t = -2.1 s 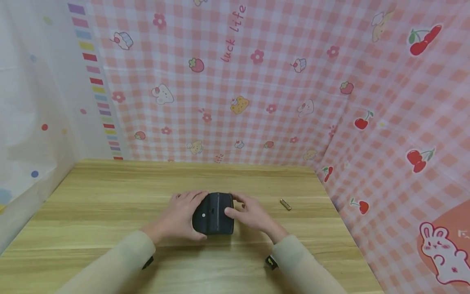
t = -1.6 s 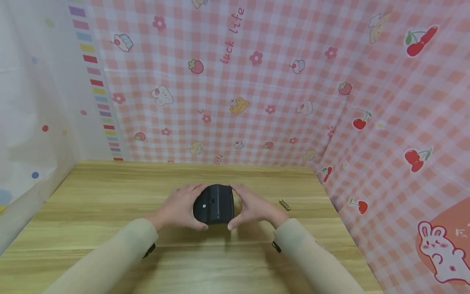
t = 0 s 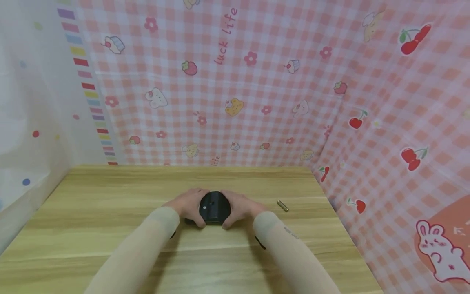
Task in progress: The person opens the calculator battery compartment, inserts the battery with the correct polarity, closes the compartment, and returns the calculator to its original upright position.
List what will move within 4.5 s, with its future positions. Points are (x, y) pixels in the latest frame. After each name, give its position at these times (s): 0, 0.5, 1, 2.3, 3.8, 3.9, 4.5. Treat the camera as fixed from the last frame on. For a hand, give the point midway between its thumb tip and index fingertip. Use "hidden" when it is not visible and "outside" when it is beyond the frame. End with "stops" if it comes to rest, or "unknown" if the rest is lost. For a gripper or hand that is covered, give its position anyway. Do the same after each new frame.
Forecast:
left hand: (208, 205) (207, 205) (202, 208) (198, 209) (197, 209) unknown
right hand: (221, 206) (222, 205) (221, 205) (222, 198) (212, 209) stops

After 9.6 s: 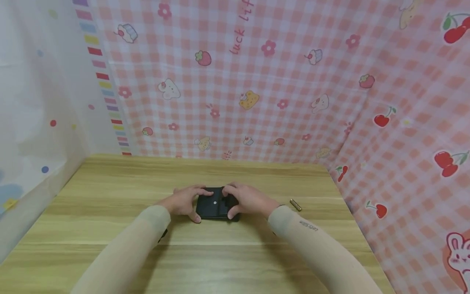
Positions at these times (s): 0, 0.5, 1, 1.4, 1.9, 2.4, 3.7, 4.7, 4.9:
black battery cover: (228, 200) (228, 200) (228, 200) (228, 200) (229, 199) (229, 199) (230, 199) (237, 196) (241, 196)
right hand: (224, 203) (224, 203) (224, 202) (225, 201) (225, 198) (226, 198) (226, 199) (234, 195) (238, 194)

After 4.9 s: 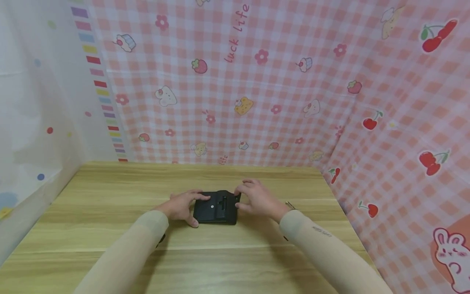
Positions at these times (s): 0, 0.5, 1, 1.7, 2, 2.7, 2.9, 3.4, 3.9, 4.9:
black battery cover: (238, 198) (251, 194) (261, 192) (265, 187) (266, 184) hidden hidden hidden hidden hidden
right hand: (234, 197) (247, 194) (256, 192) (260, 185) (261, 184) (265, 184) (266, 185) (267, 187) (266, 188) (265, 185)

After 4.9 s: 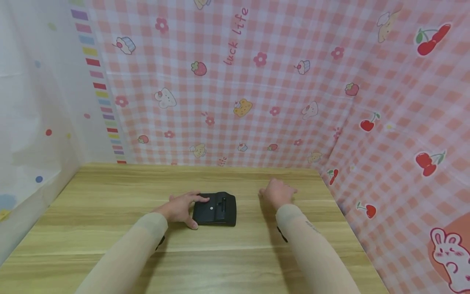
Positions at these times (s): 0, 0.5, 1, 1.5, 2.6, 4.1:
right hand: (264, 186) (265, 182) (273, 186) (282, 193) (284, 202) (282, 195)

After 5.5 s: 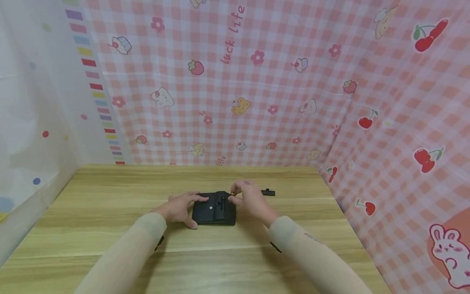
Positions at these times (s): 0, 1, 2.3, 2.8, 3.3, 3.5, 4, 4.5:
small gold and black battery: (234, 194) (226, 199) (224, 203) stops
right hand: (230, 194) (223, 198) (222, 201) (222, 205) stops

